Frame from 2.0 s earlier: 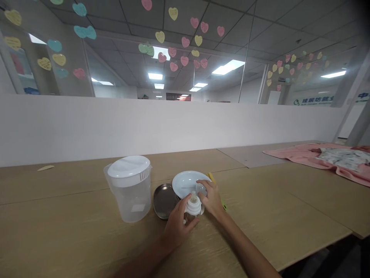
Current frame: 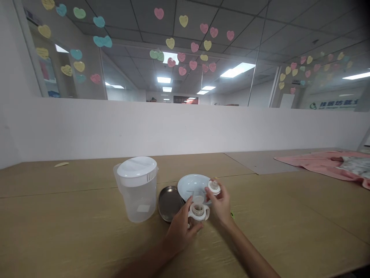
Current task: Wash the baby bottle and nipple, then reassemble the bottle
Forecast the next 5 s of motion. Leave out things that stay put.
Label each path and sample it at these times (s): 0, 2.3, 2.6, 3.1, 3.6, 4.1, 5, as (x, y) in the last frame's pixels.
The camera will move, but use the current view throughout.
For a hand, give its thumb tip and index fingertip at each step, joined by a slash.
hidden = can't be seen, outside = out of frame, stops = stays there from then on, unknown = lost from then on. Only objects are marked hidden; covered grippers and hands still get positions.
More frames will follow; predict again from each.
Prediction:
white screw collar ring: (214, 188) hidden (213, 193) (219, 190) (217, 189) (214, 191) (206, 196)
clear silicone nipple: (214, 184) hidden (215, 189) (221, 188) hidden hidden hidden

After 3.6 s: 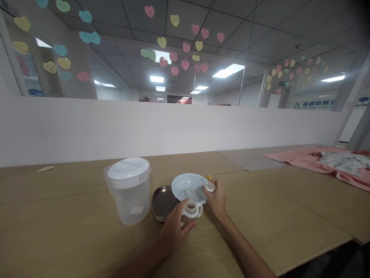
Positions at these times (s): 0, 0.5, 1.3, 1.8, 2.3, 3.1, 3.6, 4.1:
white screw collar ring: (210, 187) (207, 189) (201, 193) (197, 196) stops
clear pitcher with white lid: (130, 191) (130, 191) (130, 191) (130, 191) (143, 185) (164, 175) (158, 176) (149, 178)
right hand: (205, 185)/(210, 183) (203, 189)/(209, 175) (201, 190)/(202, 191) (205, 189)/(204, 190) (206, 189)/(205, 190) (202, 200)/(197, 190) (186, 207)/(187, 194) (191, 206)/(188, 196)

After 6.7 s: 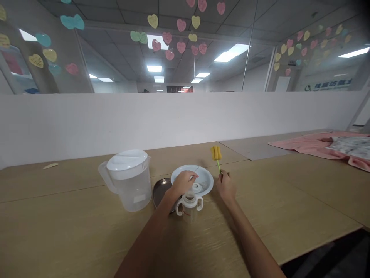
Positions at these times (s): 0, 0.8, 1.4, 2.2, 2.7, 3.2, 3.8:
clear bottle cap: (186, 186) (186, 186) (186, 186) (186, 186) (184, 175) (181, 162) hidden
bottle straw with disc top: hidden (190, 158) (177, 153) (164, 175) (155, 191) stops
yellow sponge brush with green handle: (219, 163) (206, 166) (199, 172) (205, 170) (205, 168) (199, 173) (206, 169)
left hand: (195, 176)/(199, 176) (188, 164)/(191, 162) (182, 157)/(186, 156) (175, 179)/(174, 177) (189, 187)/(191, 178) (181, 155)/(180, 157) (165, 179)/(169, 165)
right hand: (221, 175)/(221, 171) (214, 171)/(212, 173) (207, 176)/(206, 183) (214, 177)/(211, 177) (215, 176)/(211, 176) (209, 180)/(206, 181) (216, 176)/(215, 178)

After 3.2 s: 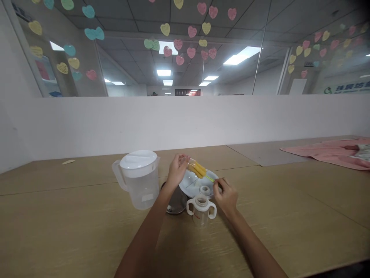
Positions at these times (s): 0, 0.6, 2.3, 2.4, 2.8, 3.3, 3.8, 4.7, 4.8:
clear bottle cap: (189, 164) hidden (172, 183) stops
clear silicone nipple: hidden hidden hidden hidden hidden hidden (185, 164) (171, 197) (171, 196)
yellow sponge brush with green handle: (206, 175) (214, 171) (217, 170) (217, 171) (215, 171) (214, 170) (209, 172) (218, 177) (218, 180)
left hand: (189, 156)/(188, 158) (173, 179)/(177, 166) (197, 176)/(205, 175) (198, 182)/(204, 179) (198, 188)/(197, 184) (192, 171)/(193, 171) (183, 162)/(186, 161) (172, 194)/(174, 192) (177, 186)/(179, 183)
right hand: (217, 183)/(214, 184) (224, 180)/(223, 182) (225, 179)/(221, 181) (226, 179)/(222, 181) (223, 180)/(220, 181) (224, 179)/(220, 180) (219, 180)/(216, 181) (231, 181)/(227, 179) (229, 182)/(225, 181)

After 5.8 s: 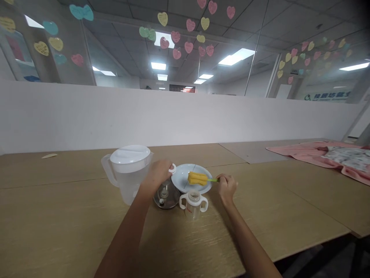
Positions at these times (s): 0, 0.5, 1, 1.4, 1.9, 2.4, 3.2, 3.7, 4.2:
baby bottle with white handles: (194, 205) (194, 205) (194, 205) (194, 205) (200, 202) (198, 200) (173, 172) (172, 166) (211, 204)
white screw collar ring: (172, 169) (163, 192) (169, 195) hidden hidden hidden (169, 196) stops
yellow sponge brush with green handle: (209, 180) (209, 181) (209, 180) (214, 165) (215, 162) (215, 162) (203, 177) (217, 166) hidden
left hand: (171, 175)/(171, 172) (167, 195)/(167, 189) (168, 194)/(171, 190) (195, 213)/(200, 197) (203, 206)/(206, 189) (202, 207)/(206, 193) (183, 182)/(184, 174) (182, 171)/(188, 166) (222, 207)/(218, 182)
right hand: (222, 179)/(215, 181) (221, 179)/(215, 181) (221, 179)/(215, 182) (225, 176)/(222, 172) (224, 174)/(221, 174) (223, 173)/(220, 173) (219, 181)/(215, 177) (229, 176)/(226, 175) (214, 186)/(213, 185)

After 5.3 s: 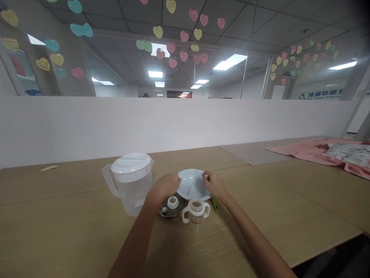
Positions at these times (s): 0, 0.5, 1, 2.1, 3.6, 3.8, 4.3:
bottle straw with disc top: hidden hidden hidden (185, 159) (187, 160) (188, 160) (196, 165)
thin wire straw brush: (193, 183) (192, 188) (181, 169) (196, 139) (185, 147) (190, 146) (199, 154)
right hand: (205, 178)/(202, 175) (194, 182)/(193, 183) (191, 165)/(187, 161) (200, 144)/(196, 144) (193, 153)/(188, 157) (192, 156)/(188, 160) (205, 147)/(200, 135)

